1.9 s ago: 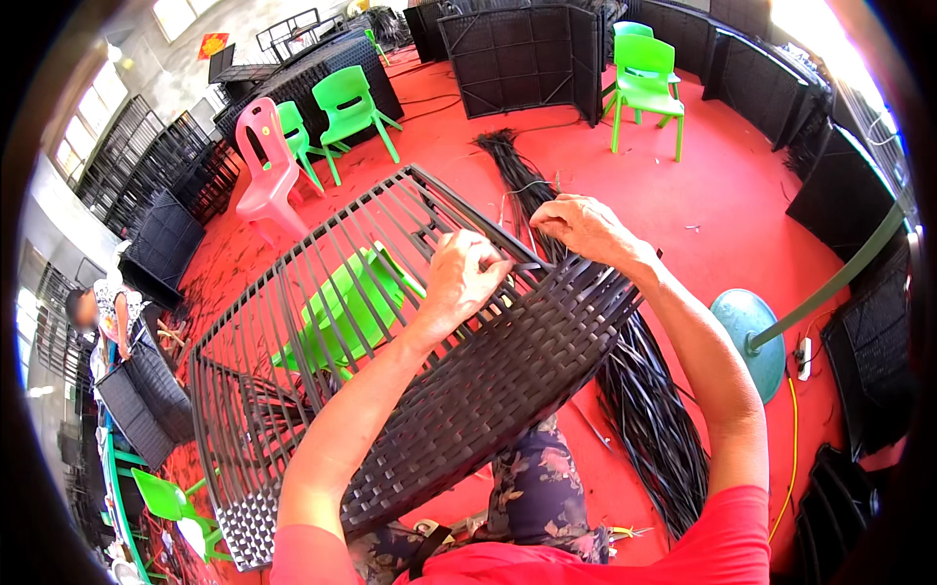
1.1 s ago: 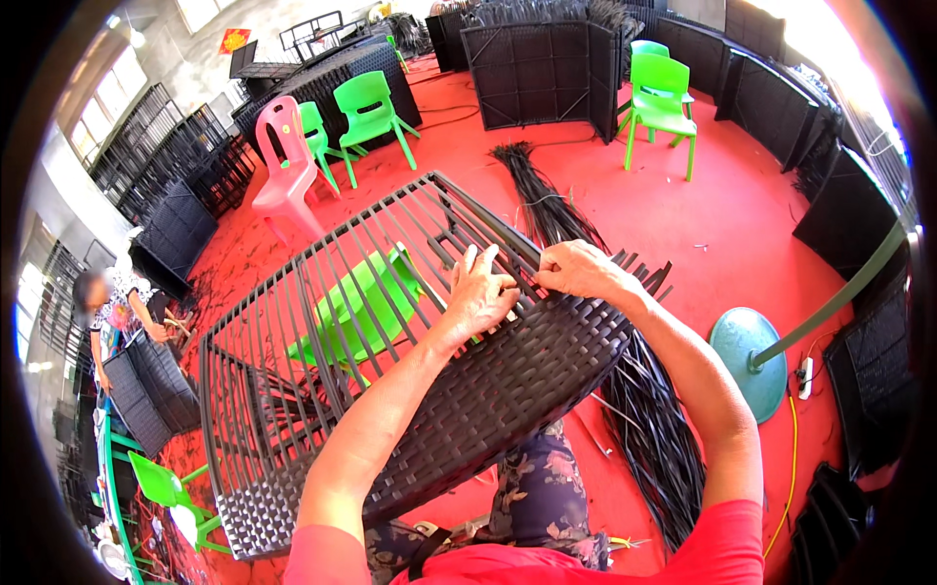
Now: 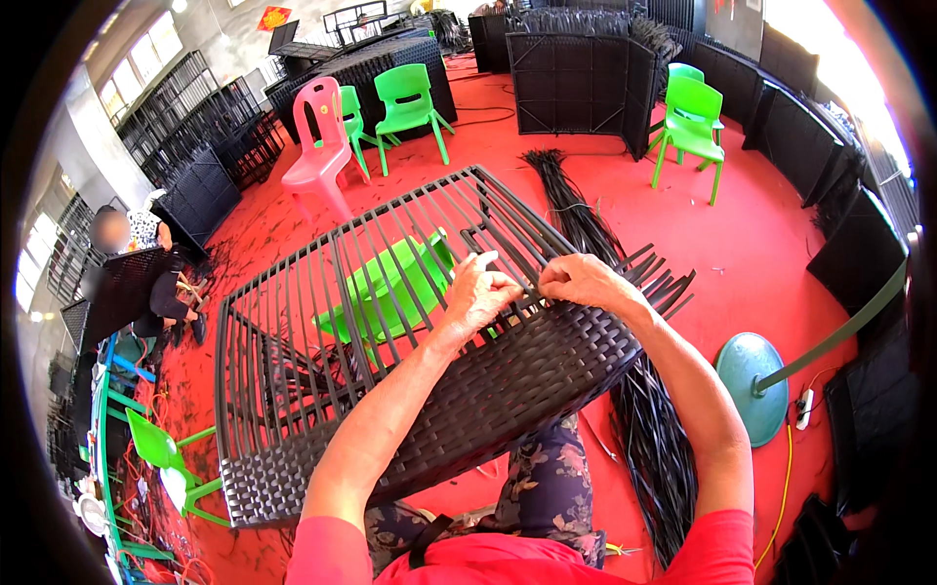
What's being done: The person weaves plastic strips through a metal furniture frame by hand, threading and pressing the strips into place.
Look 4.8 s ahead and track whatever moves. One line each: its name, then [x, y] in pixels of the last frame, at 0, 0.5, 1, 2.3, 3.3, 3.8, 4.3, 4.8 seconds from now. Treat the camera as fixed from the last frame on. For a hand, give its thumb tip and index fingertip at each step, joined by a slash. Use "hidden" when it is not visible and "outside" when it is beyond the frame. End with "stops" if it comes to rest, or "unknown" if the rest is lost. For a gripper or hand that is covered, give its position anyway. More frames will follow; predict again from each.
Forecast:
metal furniture frame with dark woven wicker: [420, 345] [408, 348] [394, 352] [373, 360] [363, 373] [369, 363] [356, 373] [365, 367]
long dark plastic weaving strip: [531, 291] [507, 306] [485, 314] [450, 343] [399, 352] [413, 355] [372, 367] [385, 360]
left hand: [520, 292]/[521, 290] [487, 313]/[485, 306] [475, 320]/[468, 319] [424, 332]/[423, 327] [392, 357]/[397, 358] [402, 362]/[406, 358] [354, 369]/[360, 370] [371, 375]/[377, 362]
right hand: [542, 288]/[543, 284] [522, 295]/[535, 300] [493, 301]/[489, 292] [465, 331]/[480, 334] [414, 343]/[414, 331] [418, 355]/[433, 351] [383, 368]/[393, 360] [391, 354]/[405, 355]

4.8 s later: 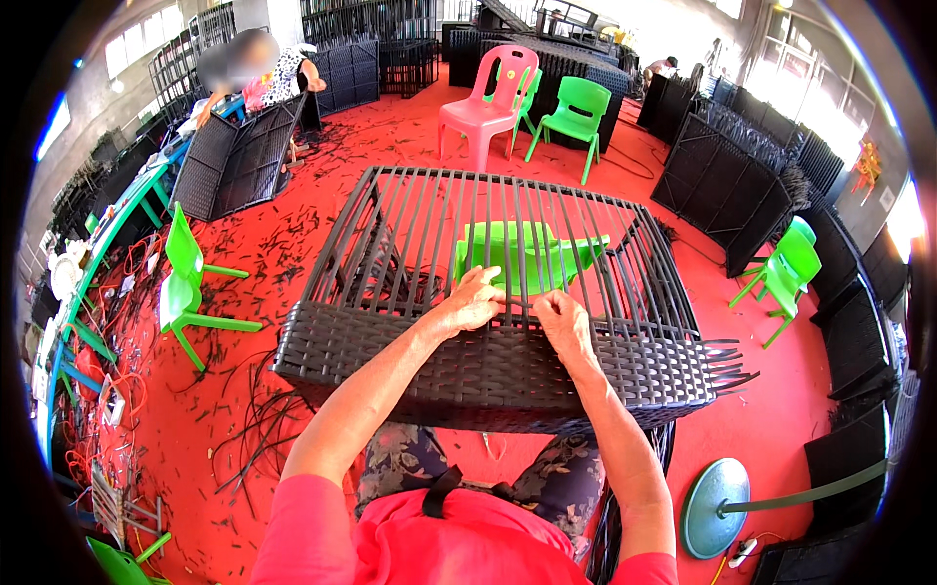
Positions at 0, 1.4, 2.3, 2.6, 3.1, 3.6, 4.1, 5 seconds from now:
metal furniture frame with dark woven wicker: [498, 300] [495, 297] [486, 296] [483, 295] [483, 296] [483, 297] [479, 298] [470, 298]
long dark plastic weaving strip: [520, 304] [479, 300] [460, 297] [434, 291] [442, 299] [443, 297] [394, 285] [368, 282]
left hand: [498, 309]/[505, 302] [454, 300]/[448, 293] [445, 300]/[437, 290] [416, 281]/[409, 291] [423, 297]/[421, 290] [425, 305]/[427, 296] [377, 276]/[379, 284] [348, 271]/[352, 273]
right hand: [533, 302]/[539, 310] [493, 300]/[500, 309] [469, 278]/[470, 275] [463, 287]/[462, 281] [458, 285]/[471, 295] [461, 290]/[474, 296] [415, 284]/[418, 287] [392, 281]/[397, 279]

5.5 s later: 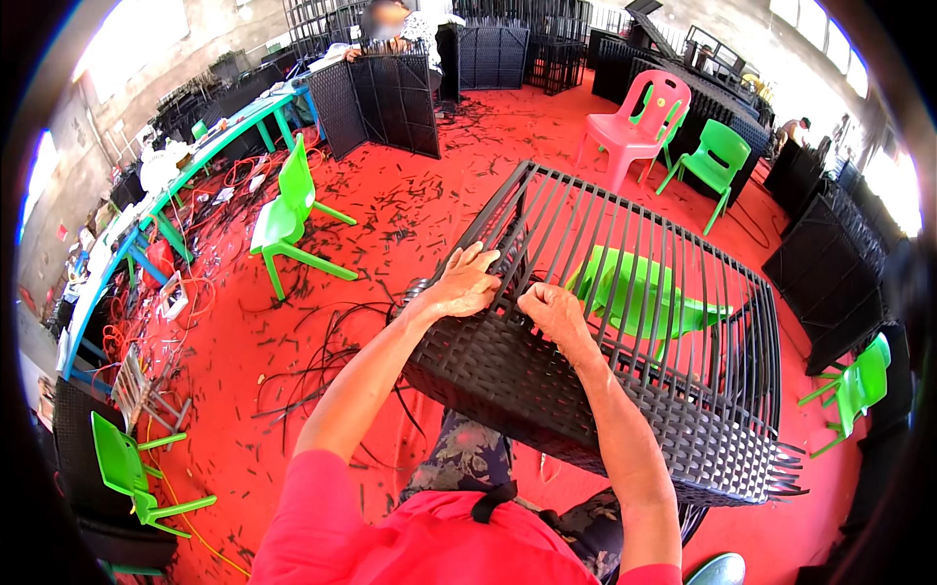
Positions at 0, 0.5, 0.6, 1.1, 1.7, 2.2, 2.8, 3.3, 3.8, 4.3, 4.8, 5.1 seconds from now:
long dark plastic weaving strip: [508, 298] [478, 268] [472, 266] [472, 286] [413, 259] [418, 278] [454, 287] [438, 285] [369, 240] [427, 266] [422, 276] [425, 264]
left hand: [491, 298]/[493, 289] [450, 247]/[454, 242] [451, 249]/[455, 247] [459, 279]/[463, 277] [312, 211]/[314, 217] [330, 225]/[339, 245] [431, 277]/[429, 277] [402, 271]/[398, 268] [197, 161]/[195, 166] [179, 142]/[165, 127] [462, 292]/[465, 278] [455, 290]/[457, 279]
right hand: [523, 297]/[529, 311] [507, 273]/[505, 273] [486, 276]/[486, 281] [485, 289]/[492, 298] [506, 291]/[510, 278] [488, 304]/[500, 284] [489, 303]/[502, 282] [495, 308]/[509, 279] [504, 302]/[507, 279] [442, 280]/[449, 275] [436, 292]/[442, 282] [436, 294]/[441, 281]

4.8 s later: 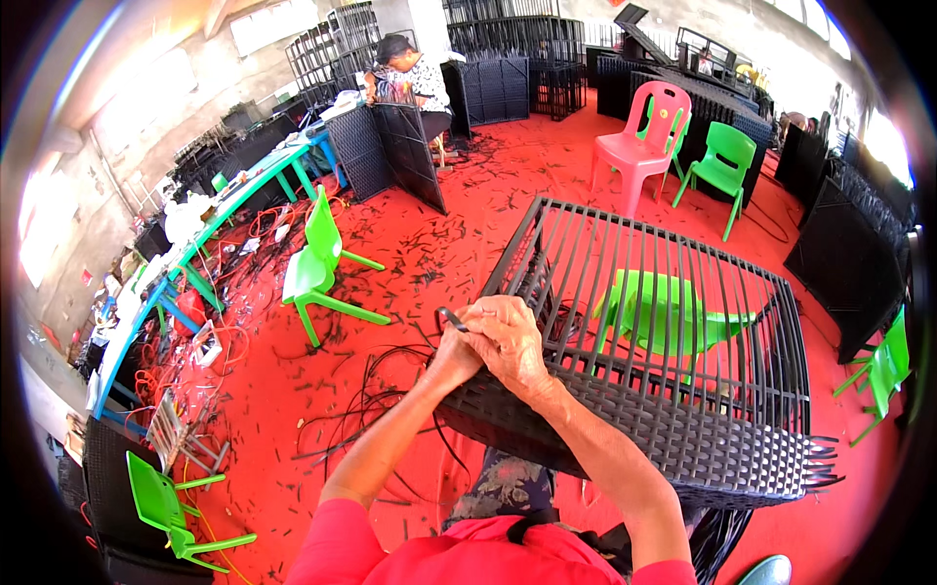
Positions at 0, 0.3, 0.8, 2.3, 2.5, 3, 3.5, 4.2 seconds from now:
metal furniture frame with dark woven wicker: [630, 351] [633, 352] [667, 368] [661, 377] [663, 379] [666, 379] [672, 382] [706, 390]
long dark plastic weaving strip: [454, 320] [456, 309] [531, 344] [690, 389] [687, 389] [676, 389] [689, 392] [712, 398]
left hand: [493, 331]/[495, 318] [486, 330]/[487, 319] [453, 305]/[461, 305] [261, 275]/[274, 272] [248, 277]/[260, 275] [230, 279]/[238, 277] [239, 284]/[254, 285] [373, 289]/[391, 286]
right hand: [468, 335]/[473, 325] [468, 336]/[471, 325] [589, 394]/[608, 356] [834, 392]/[833, 389] [830, 392]/[828, 390] [818, 406]/[814, 404] [833, 403]/[827, 399] [856, 397]/[837, 404]

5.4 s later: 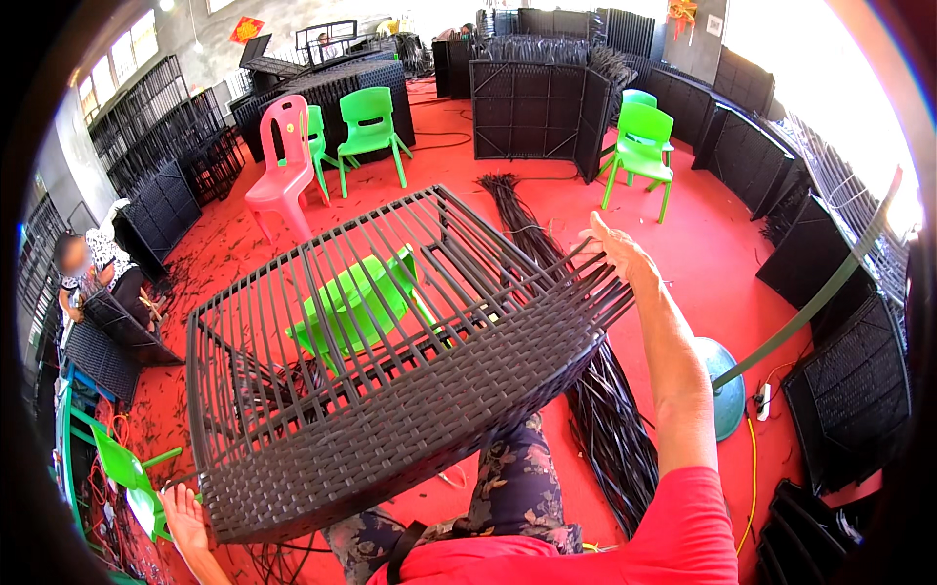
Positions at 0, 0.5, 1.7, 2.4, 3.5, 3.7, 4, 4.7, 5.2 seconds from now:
metal furniture frame with dark woven wicker: [395, 361] [395, 361] [361, 362] [382, 362] [312, 392] [307, 395] [301, 395] [347, 371] [376, 361]
long dark plastic weaving strip: [406, 363] [405, 364] [378, 377] [401, 367] [314, 410] [311, 413] [304, 418] [358, 398] [387, 385]
left hand: [157, 493]/[169, 483] [157, 489]/[162, 480] [427, 417]/[406, 378] [425, 413]/[406, 380] [336, 439]/[301, 417] [328, 446]/[297, 421] [294, 456]/[268, 439] [193, 480]/[198, 492] [186, 478]/[203, 494]
right hand: [590, 217]/[582, 237] [586, 245]/[579, 239] [480, 344]/[483, 319] [500, 331]/[513, 304] [451, 374]/[440, 347] [454, 372]/[445, 346] [458, 372]/[446, 345] [436, 393]/[431, 360] [515, 338]/[527, 303]

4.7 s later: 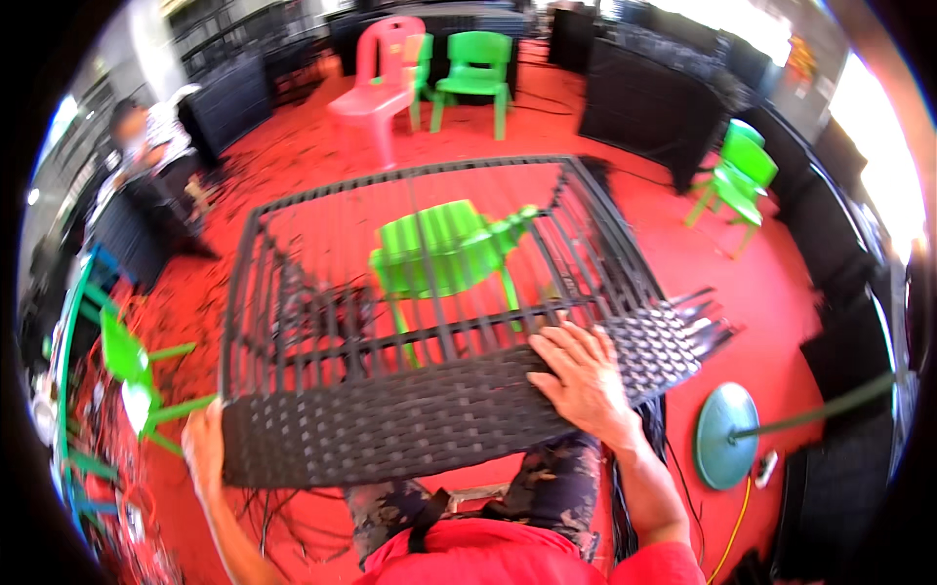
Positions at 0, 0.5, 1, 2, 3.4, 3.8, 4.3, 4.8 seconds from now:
metal furniture frame with dark woven wicker: [439, 325] [473, 321] [475, 321] [475, 324] [400, 338] [397, 351] [400, 353] [455, 338]
long dark plastic weaving strip: [444, 357] [467, 349] [466, 338] [463, 335] [423, 338] stops
left hand: [211, 401]/[211, 414] [200, 393]/[214, 411] [169, 385]/[182, 372] [187, 370]/[192, 361] [250, 408]/[233, 398] [249, 397]/[235, 388] [249, 395]/[233, 384] [309, 413]/[288, 383]
right hand: [536, 375]/[542, 340] [630, 342]/[650, 311] [636, 303]/[664, 285] [626, 311]/[660, 287] [653, 311]/[659, 290] [650, 328]/[654, 299] [643, 346]/[645, 316] [652, 413]/[642, 397]

